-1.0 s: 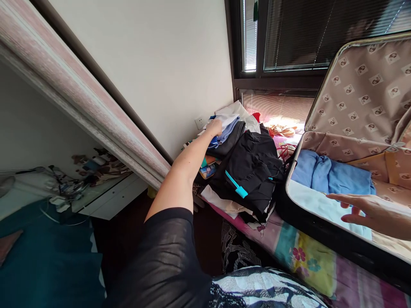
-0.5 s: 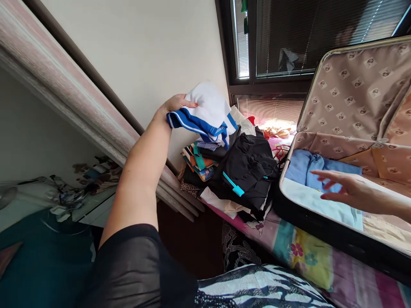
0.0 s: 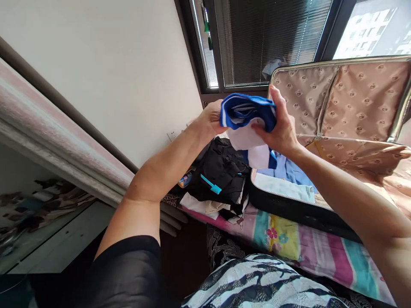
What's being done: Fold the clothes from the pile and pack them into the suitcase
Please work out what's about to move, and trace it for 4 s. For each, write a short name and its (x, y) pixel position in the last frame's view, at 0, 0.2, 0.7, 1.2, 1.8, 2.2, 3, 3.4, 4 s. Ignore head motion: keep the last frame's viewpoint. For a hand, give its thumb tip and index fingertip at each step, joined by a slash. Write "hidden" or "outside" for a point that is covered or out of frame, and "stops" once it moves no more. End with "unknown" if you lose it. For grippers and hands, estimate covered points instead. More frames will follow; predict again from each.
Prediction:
white and blue polo shirt: (249, 127) (272, 108) (238, 145) (219, 173) (221, 173) (221, 167) (222, 177) (221, 177) (218, 178)
left hand: (232, 98)/(233, 103) (235, 81)/(231, 86) (223, 157)/(225, 143) (202, 167)/(204, 165) (208, 193)/(216, 189) (205, 168)/(204, 168) (210, 168)/(204, 163) (209, 160)/(204, 155) (199, 163)/(199, 163)
right hand: (249, 127)/(262, 88) (275, 99)/(279, 86) (252, 127)/(255, 125) (230, 159)/(233, 154) (233, 161)/(235, 153) (233, 154)/(237, 151) (226, 160)/(231, 150) (232, 159)/(232, 151) (222, 160)/(219, 160)

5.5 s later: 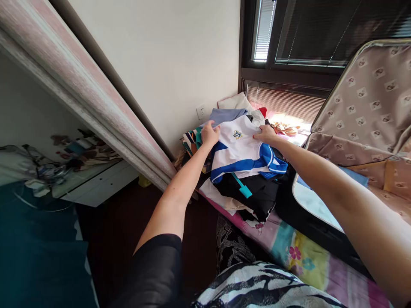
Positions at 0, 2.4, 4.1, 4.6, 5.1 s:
white and blue polo shirt: (243, 150) (259, 74) (253, 168) (255, 181) (253, 180)
left hand: (227, 127)/(221, 125) (224, 10)/(243, 18) (222, 153)/(228, 152) (234, 186)/(233, 186) unknown
right hand: (253, 139)/(255, 132) (295, 72)/(318, 34) unknown

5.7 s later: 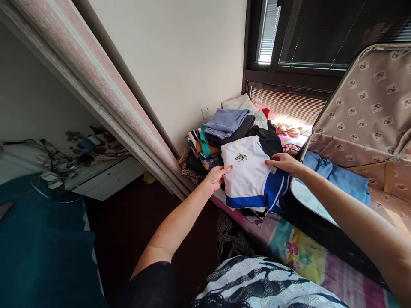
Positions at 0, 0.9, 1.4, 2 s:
left hand: (236, 166)/(232, 168) (233, 167)/(227, 166) (241, 174)/(234, 170) (241, 167)/(239, 150)
right hand: (264, 162)/(269, 162) (263, 169)/(269, 166) (262, 169)/(265, 164) (266, 162)/(261, 150)

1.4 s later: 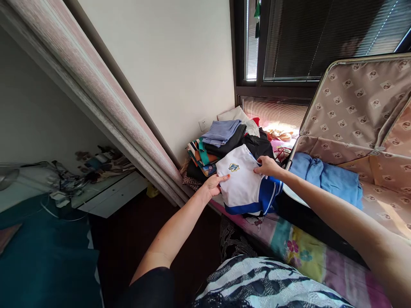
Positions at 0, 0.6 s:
left hand: (235, 176)/(229, 173) (233, 168)/(232, 155)
right hand: (256, 171)/(257, 166) (255, 162)/(252, 154)

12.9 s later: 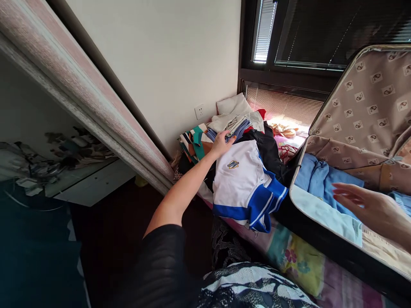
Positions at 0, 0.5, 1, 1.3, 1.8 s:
white and blue polo shirt: (244, 183) (237, 180) stops
left hand: (233, 137)/(229, 132) (232, 157)/(226, 157) (232, 161)/(227, 153) (231, 161)/(229, 154) (237, 156)/(231, 150)
right hand: (331, 196)/(329, 190) (246, 170)/(253, 164) (246, 173)/(250, 163) (244, 170)/(253, 161) (255, 172)/(262, 162)

